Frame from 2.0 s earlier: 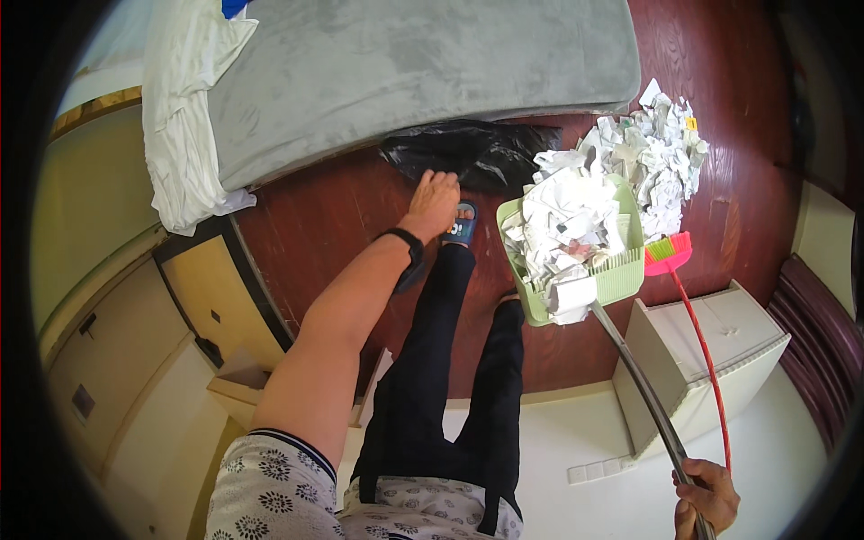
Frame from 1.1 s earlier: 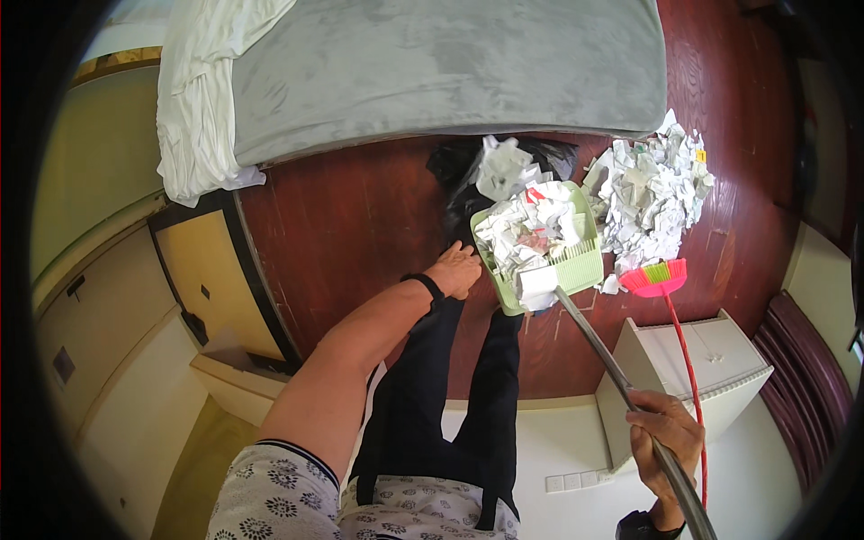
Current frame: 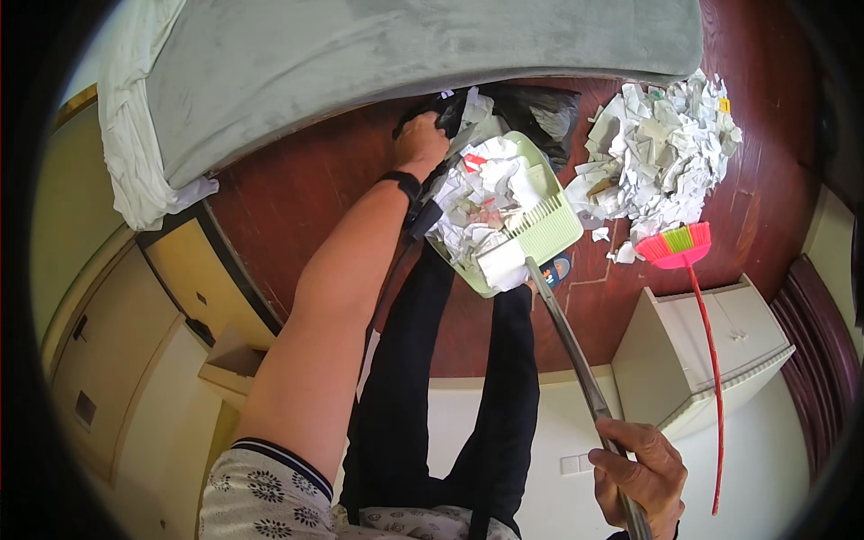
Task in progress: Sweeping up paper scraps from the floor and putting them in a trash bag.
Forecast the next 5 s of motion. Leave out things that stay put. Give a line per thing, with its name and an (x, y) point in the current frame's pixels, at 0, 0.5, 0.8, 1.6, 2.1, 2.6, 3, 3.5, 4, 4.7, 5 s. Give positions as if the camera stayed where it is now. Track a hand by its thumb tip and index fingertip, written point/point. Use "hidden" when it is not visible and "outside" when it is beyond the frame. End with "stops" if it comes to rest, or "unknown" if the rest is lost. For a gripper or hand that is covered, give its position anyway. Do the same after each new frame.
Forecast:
green long-handled dustpan: (508, 220) (480, 189) (472, 205) (465, 249) (431, 278) (465, 264) (462, 270) (459, 275) (442, 273) (480, 277) (487, 280)
black trash bag: (506, 124) (477, 128) (467, 125) (450, 161) (416, 191) (461, 219) (457, 238) (478, 234) stops
small bunch of paper scraps: (483, 200) (465, 169) (473, 181) (467, 206) (453, 206) (476, 227) (469, 253) (457, 280) (450, 276) (449, 256) (451, 257)
left hand: (444, 135)/(434, 124) (416, 188)/(409, 184) (427, 200)/(429, 174) (436, 234)/(430, 211) (422, 249)/(413, 226) (444, 279)/(437, 263) (445, 304)/(439, 300) (432, 276)/(420, 274) (424, 285)/(426, 288) (441, 313)/(446, 307) (435, 296)/(429, 297)
right hand: (599, 458)/(597, 460) (581, 400)/(578, 389) (560, 377)/(553, 359) (542, 431)/(534, 416) (490, 417)/(486, 414) (494, 407)/(499, 403) (520, 422)/(524, 419) (517, 437)/(510, 427) (514, 371)/(530, 341) (554, 392)/(558, 380) (562, 390)/(563, 377)

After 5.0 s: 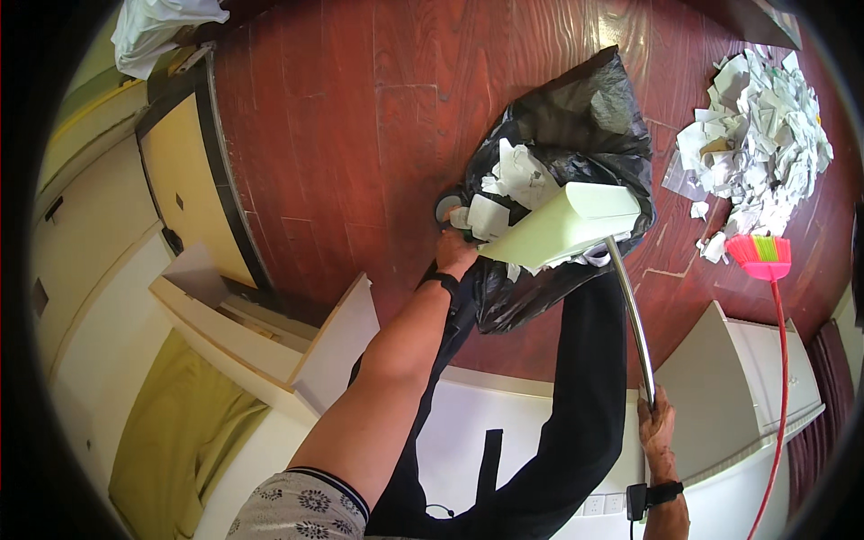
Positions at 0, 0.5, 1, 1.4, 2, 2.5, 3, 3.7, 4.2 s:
green long-handled dustpan: (567, 227) (565, 239) (569, 251) (562, 247) (560, 223) (598, 232) (684, 232) (817, 302) (847, 315)
black trash bag: (559, 173) (558, 171) (566, 175) (558, 173) (561, 159) (597, 146) (591, 149) (733, 242) (855, 232)
small bunch of paper scraps: (510, 193) (510, 193) (516, 192) (509, 185) (519, 163) hidden hidden hidden hidden
left hand: (477, 240)/(466, 241) (486, 257)/(478, 256) (492, 243)/(484, 242) (483, 221)/(476, 218) (462, 254)/(456, 256) (466, 286)/(469, 255) (458, 262)/(433, 207) (616, 279)/(596, 226) unknown
right hand: (644, 400)/(649, 383) (655, 400)/(659, 384) (664, 400)/(667, 383) (658, 397)/(661, 382) (619, 411)/(627, 399) (601, 459)/(608, 454) (578, 492)/(580, 491) (614, 536)/(620, 534) (677, 526)/(684, 521)

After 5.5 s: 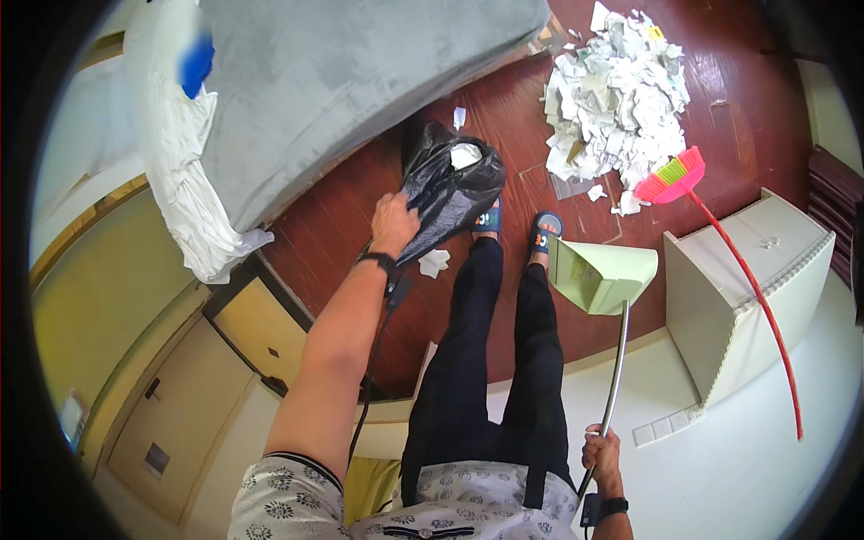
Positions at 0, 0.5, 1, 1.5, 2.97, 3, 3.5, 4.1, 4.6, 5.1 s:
green long-handled dustpan: (602, 275) (609, 288) (605, 258) (585, 286) (606, 251) (604, 249) (581, 244) (587, 261) (584, 264) (574, 270)
black trash bag: (445, 186) (427, 201) (439, 199) (427, 200) (450, 191) (450, 192) (443, 180) (422, 171) (451, 132) (451, 132)
left hand: (413, 212)/(406, 199) (459, 202)/(461, 203) (478, 228)/(477, 227) (464, 220)/(456, 219) (492, 256)/(487, 254) (495, 255)/(489, 254) (406, 265)/(409, 246) (381, 136)/(387, 126) (416, 248)/(421, 227) (597, 464)/(634, 438)
right hand: (588, 435)/(590, 431) (590, 445)/(591, 440) (591, 434)/(593, 428) (575, 444)/(577, 439) (594, 427)/(595, 423) (594, 427)/(595, 422) (592, 417)/(593, 414) (591, 421)/(592, 418) (597, 423)/(600, 422) (614, 404)/(613, 407)

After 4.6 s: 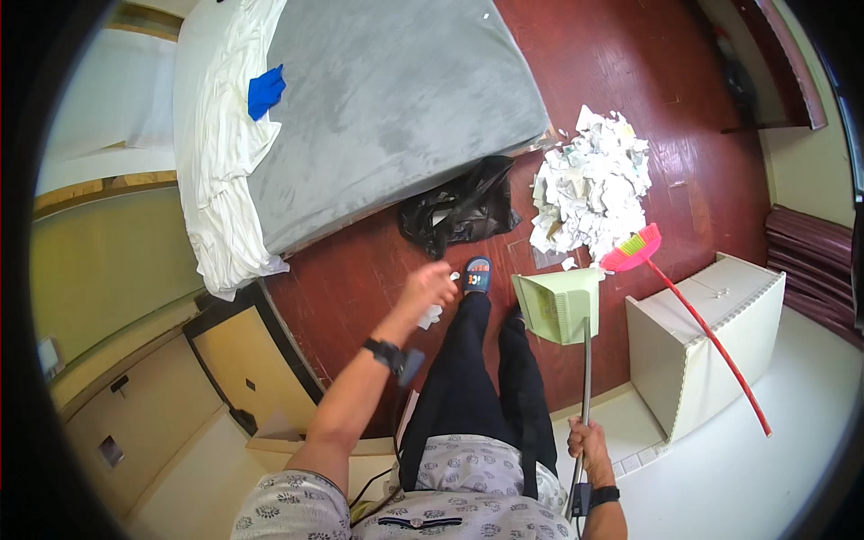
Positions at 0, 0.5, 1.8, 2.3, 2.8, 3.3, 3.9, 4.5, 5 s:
green long-handled dustpan: (558, 304) (550, 311) (645, 343) (624, 359) (606, 355) (655, 323) (660, 313) (653, 318) (637, 325)
red and pink broom: (632, 248) (632, 248) (632, 248) (632, 250) (644, 206) (618, 161) (592, 234) (592, 177) (572, 255)
left hand: (448, 279)/(449, 267) (580, 437)/(605, 414) (597, 391)/(586, 381) (584, 393)/(578, 379) (599, 377)/(590, 355) (639, 349)/(631, 332) (651, 322)/(642, 309) (640, 337)/(631, 322) (630, 343)/(621, 328)
right hand: (574, 424)/(576, 423) (585, 418)/(585, 422) (736, 389)/(737, 377) (705, 375)/(696, 369) (674, 409)/(677, 390) (684, 315)/(683, 301) (708, 395)/(703, 370) (717, 364)/(712, 342) (693, 407)/(688, 383)

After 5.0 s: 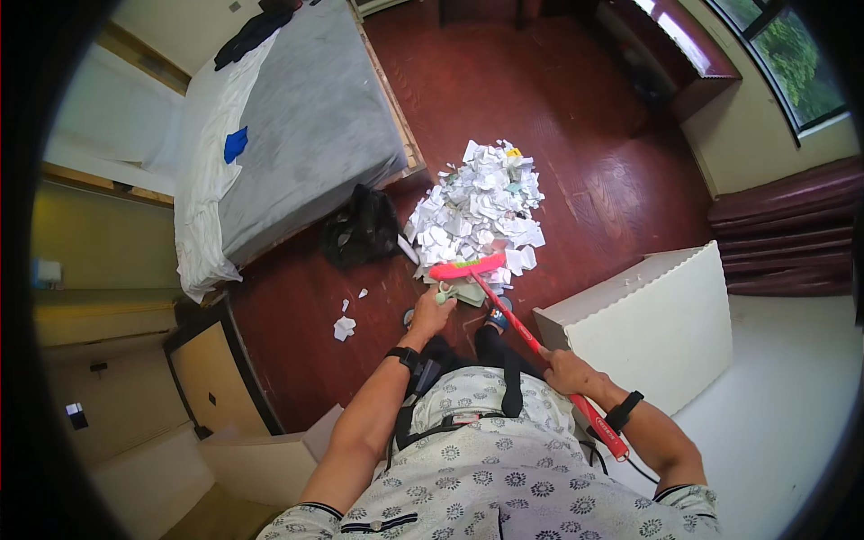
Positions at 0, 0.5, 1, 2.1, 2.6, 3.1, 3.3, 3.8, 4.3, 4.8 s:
green long-handled dustpan: (462, 283) (453, 284) (448, 290) (429, 301) (430, 302) (436, 299) (436, 299) (432, 298) (439, 298) (444, 299)
red and pink broom: (467, 267) (482, 215) (495, 258) (415, 228) (427, 256) (441, 255) (428, 223) (439, 232) (466, 270) (480, 284)
left hand: (454, 300)/(446, 288) (453, 308)/(445, 292) (451, 319)/(445, 300) (445, 323)/(436, 304) (443, 330)/(438, 310) (443, 326)/(437, 306) (444, 327)/(437, 307) (441, 327)/(435, 307) stops
right hand: (551, 372)/(544, 346) (571, 367)/(568, 349) (536, 348)/(535, 344) (487, 329)/(489, 315) (511, 357)/(511, 341) (525, 360)/(521, 340) (502, 337)/(501, 320) (504, 334)/(506, 322) (533, 365)/(531, 352) (534, 374)/(533, 369)

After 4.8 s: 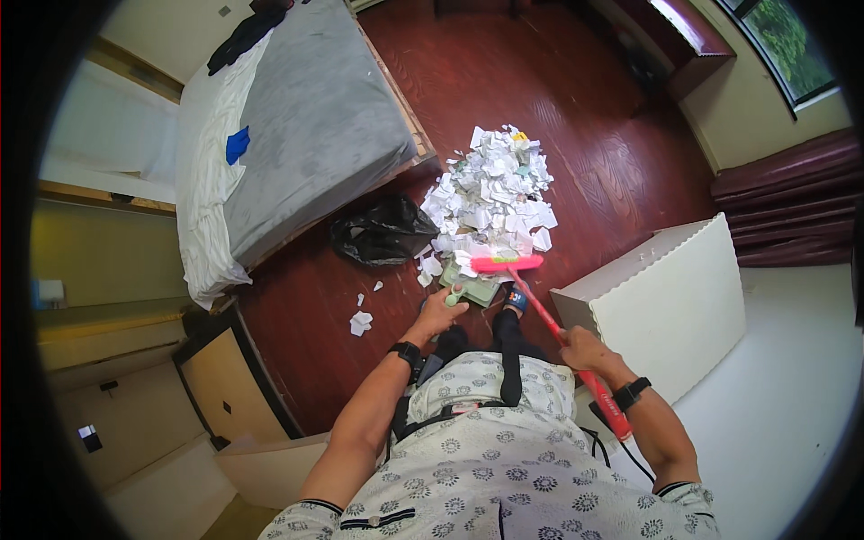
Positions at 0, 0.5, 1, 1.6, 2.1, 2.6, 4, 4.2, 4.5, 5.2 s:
green long-handled dustpan: (470, 282) (468, 281) (468, 280) (474, 278) (487, 274) (492, 270) (520, 231) (492, 239) (436, 251) (381, 254)
red and pink broom: (506, 263) (505, 258) (487, 239) (504, 255) (557, 232) (548, 235) stops
left hand: (467, 305)/(461, 285) (470, 309)/(465, 290) (466, 313)/(461, 292) (465, 313)/(462, 295) (469, 316)/(467, 303) (471, 320)/(468, 308) (574, 315)/(553, 267) (587, 325)/(559, 257) (480, 313)/(485, 256) (345, 249)/(341, 235)
right hand: (567, 349)/(565, 345) (582, 343)/(574, 335) (583, 339)/(574, 324) (604, 335)/(593, 323) (619, 332)/(613, 305) (684, 325)/(679, 317) (529, 296)/(523, 247) (533, 293)/(524, 284) (499, 295)/(498, 285) (438, 304)/(431, 301)

